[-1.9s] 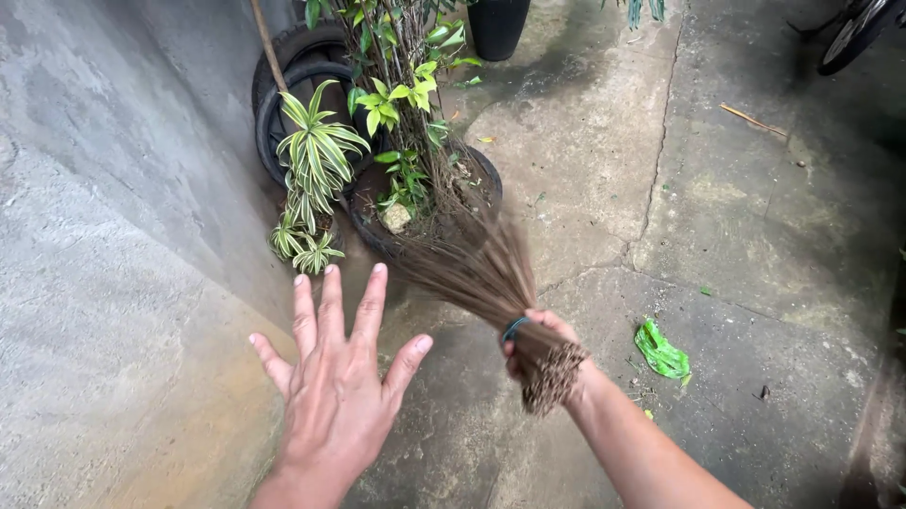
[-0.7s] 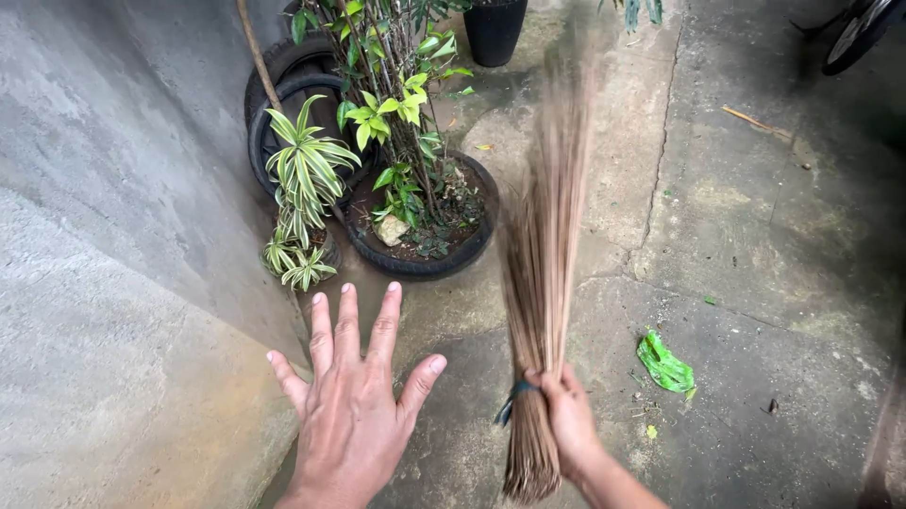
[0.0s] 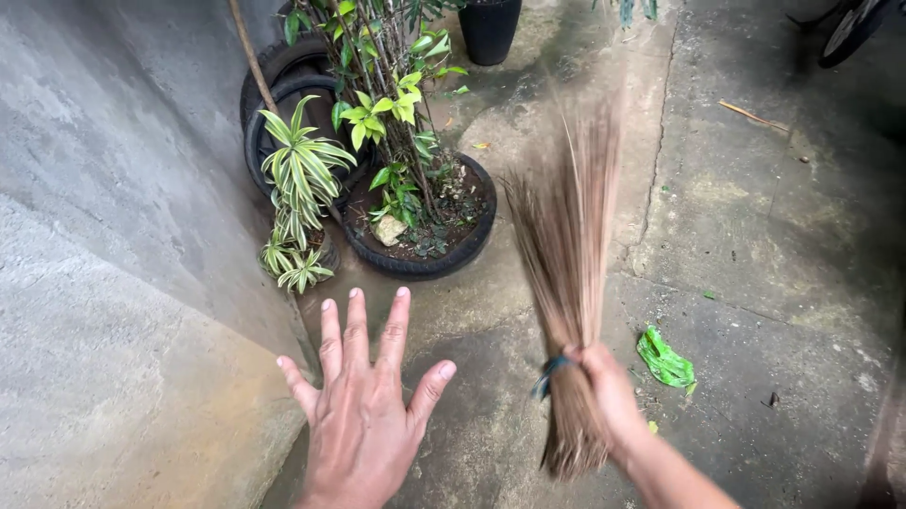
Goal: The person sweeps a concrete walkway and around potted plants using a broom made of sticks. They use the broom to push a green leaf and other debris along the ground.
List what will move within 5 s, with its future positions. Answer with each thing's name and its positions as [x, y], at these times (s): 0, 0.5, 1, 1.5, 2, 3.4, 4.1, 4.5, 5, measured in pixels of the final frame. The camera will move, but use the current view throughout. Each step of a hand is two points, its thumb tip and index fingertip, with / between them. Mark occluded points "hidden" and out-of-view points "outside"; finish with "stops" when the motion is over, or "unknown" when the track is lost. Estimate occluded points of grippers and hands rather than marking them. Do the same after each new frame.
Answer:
stick broom: [569, 304] [590, 347] [473, 478] [540, 401] [452, 475] [527, 412] [616, 357] [639, 373] [560, 332]
left hand: [449, 366]/[400, 285] [464, 369]/[417, 283] [483, 350]/[449, 265] [441, 353]/[415, 270] [450, 346]/[430, 259] [506, 303]/[487, 230] [577, 278]/[563, 205] [605, 255]/[594, 186] [582, 214]/[574, 146]
right hand: [569, 348]/[556, 356] [589, 385]/[583, 385] outside [545, 442]/[542, 444] outside outside/[572, 487] [659, 436]/[654, 423] [660, 417]/[654, 429] [590, 371]/[579, 386]

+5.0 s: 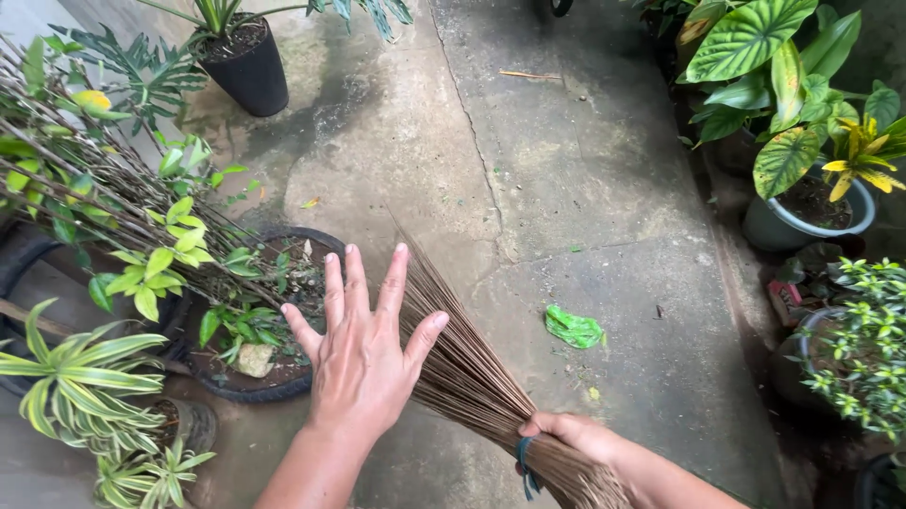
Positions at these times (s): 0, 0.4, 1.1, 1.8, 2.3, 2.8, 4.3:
stick broom: [481, 393] [495, 328] [500, 302] [495, 334] [613, 298] [727, 446] [568, 469]
left hand: [443, 318]/[399, 242] [399, 287]/[362, 219] [383, 259]/[368, 199] [470, 233]/[460, 174] [526, 220]/[530, 160] [564, 251]/[590, 192] [608, 305]/[641, 244]
right hand: [527, 425]/[524, 436] [507, 369]/[511, 362] [497, 333]/[506, 338] [503, 385]/[519, 364] [624, 384]/[658, 347] outside outside

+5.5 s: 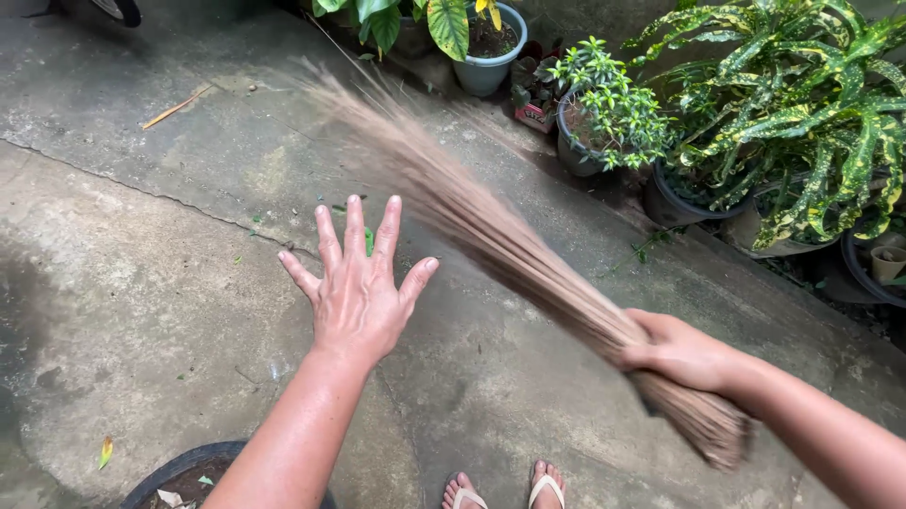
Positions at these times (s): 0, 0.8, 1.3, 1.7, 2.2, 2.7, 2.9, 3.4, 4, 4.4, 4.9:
stick broom: [545, 280] [414, 348] [455, 373] [445, 257] [513, 298] [506, 174] [560, 166] [548, 261] [637, 240] [592, 220] [578, 264]
crumpled bright green leaf: [367, 240] [367, 240] [367, 240] [247, 175] [252, 224] stops
left hand: [432, 264]/[395, 198] [375, 263]/[331, 198] [337, 240]/[288, 182] [336, 241]/[281, 195] [341, 220]/[285, 174] [364, 218]/[312, 169] [381, 208]/[329, 160] [413, 201]/[366, 147] [441, 192]/[398, 133] [459, 187]/[418, 125] [463, 177]/[428, 112]
right hand: [602, 356]/[603, 335] [439, 418]/[442, 394] [532, 386]/[513, 380] [510, 293]/[503, 266] [570, 293]/[562, 288] [599, 202]/[583, 170] [631, 212]/[630, 190] [626, 319]/[622, 291] [677, 282]/[692, 278] [685, 277]/[679, 240] [638, 314]/[628, 281]

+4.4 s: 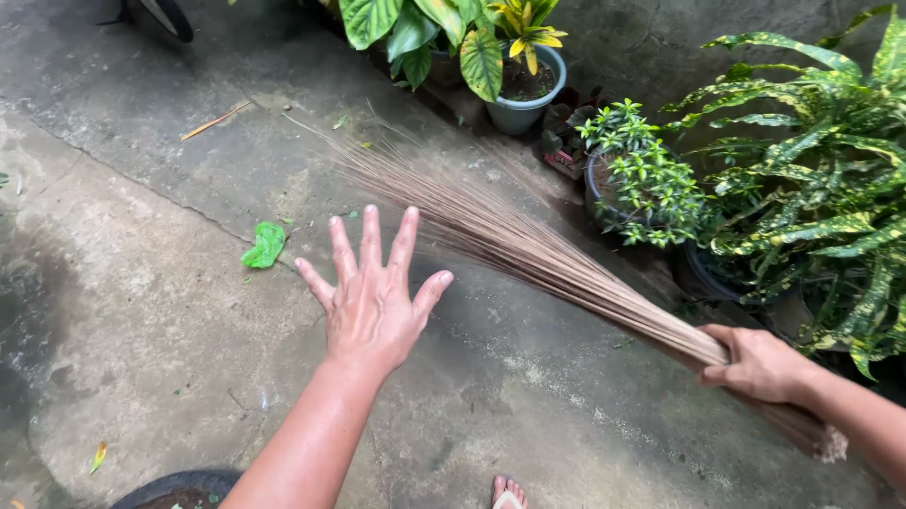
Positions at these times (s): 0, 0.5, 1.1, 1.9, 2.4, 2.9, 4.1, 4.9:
stick broom: [602, 294] [581, 341] [632, 259] [591, 214] [518, 194] [581, 187] [534, 135] [513, 138]
left hand: [448, 276]/[412, 207] [454, 264]/[424, 193] [437, 193]/[403, 124] [393, 142]/[358, 76] [406, 131]/[369, 70] [436, 119]/[397, 63] [404, 121]/[361, 71] [347, 133]/[300, 91]
right hand: [696, 377]/[695, 330] [639, 410]/[634, 368] [678, 325]/[688, 297] [643, 281]/[654, 255] [604, 239]/[598, 201] [630, 227]/[639, 212] [606, 170]/[611, 151] [586, 185]/[592, 170]

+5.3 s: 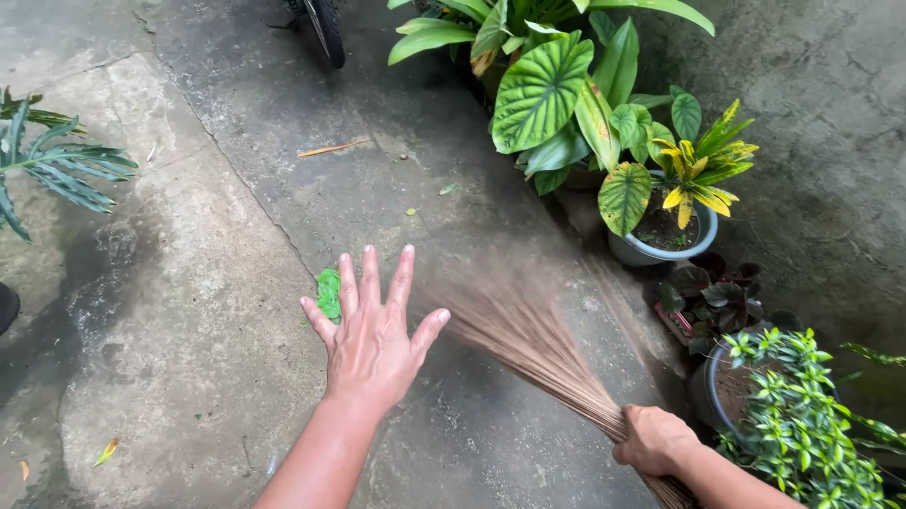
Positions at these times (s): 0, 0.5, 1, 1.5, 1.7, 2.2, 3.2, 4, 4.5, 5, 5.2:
stick broom: [566, 375] [612, 319] [593, 263] [598, 244] [541, 272] [537, 259] [431, 385] [322, 370] [387, 367] [374, 362] [413, 367]
left hand: [443, 313]/[408, 243] [425, 291]/[388, 229] [460, 262]/[416, 210] [458, 252]/[410, 204] [449, 259]/[398, 213] [417, 283]/[357, 241] [269, 423]/[161, 408] outside [183, 476]/[80, 499] [250, 395]/[160, 422] [252, 390]/[164, 419]
right hand: [622, 453]/[638, 424] [703, 418]/[711, 378] [663, 319]/[671, 293] [648, 303]/[665, 295] [589, 311]/[599, 301] [594, 325]/[601, 316] [493, 414]/[491, 403] [393, 409]/[400, 381] [420, 349]/[437, 357] [452, 333]/[449, 325] [451, 326]/[466, 335]

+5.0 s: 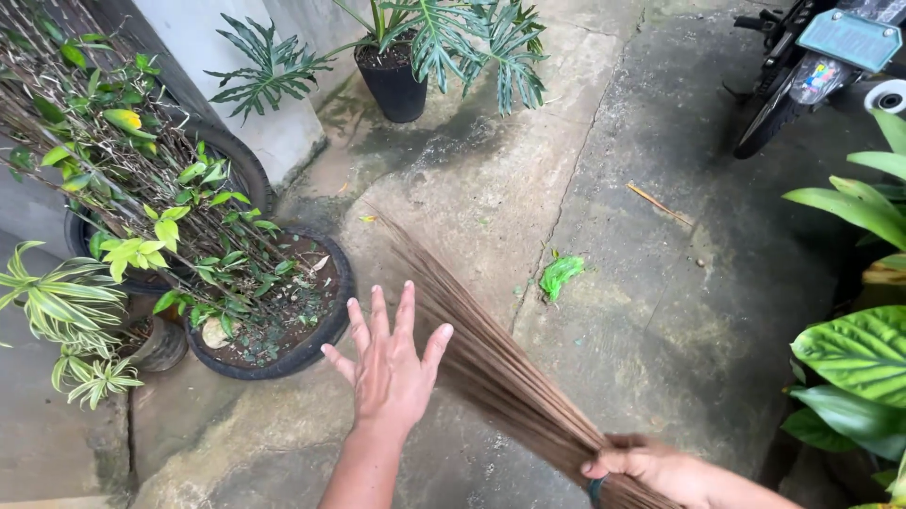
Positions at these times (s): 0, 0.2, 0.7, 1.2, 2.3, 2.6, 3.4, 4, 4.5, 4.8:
stick broom: [517, 396] [532, 436] [598, 347] [564, 408] [557, 357] [510, 361] [481, 329] [572, 287] [553, 355] [595, 292]
left hand: [447, 329]/[405, 284] [451, 328]/[408, 285] [456, 337]/[410, 293] [448, 339]/[400, 292] [275, 310]/[310, 287] [245, 299]/[292, 271] [230, 309]/[289, 280] [362, 241]/[378, 222] [476, 219]/[435, 202] [476, 242]/[435, 226]
right hand: [588, 465]/[592, 452] [594, 457]/[594, 476] [627, 423]/[638, 400] [632, 438]/[619, 439] [575, 395]/[584, 407] [546, 414]/[557, 411] [525, 364]/[530, 372] [600, 325]/[602, 328] [622, 357]/[617, 372] [624, 334]/[630, 318]

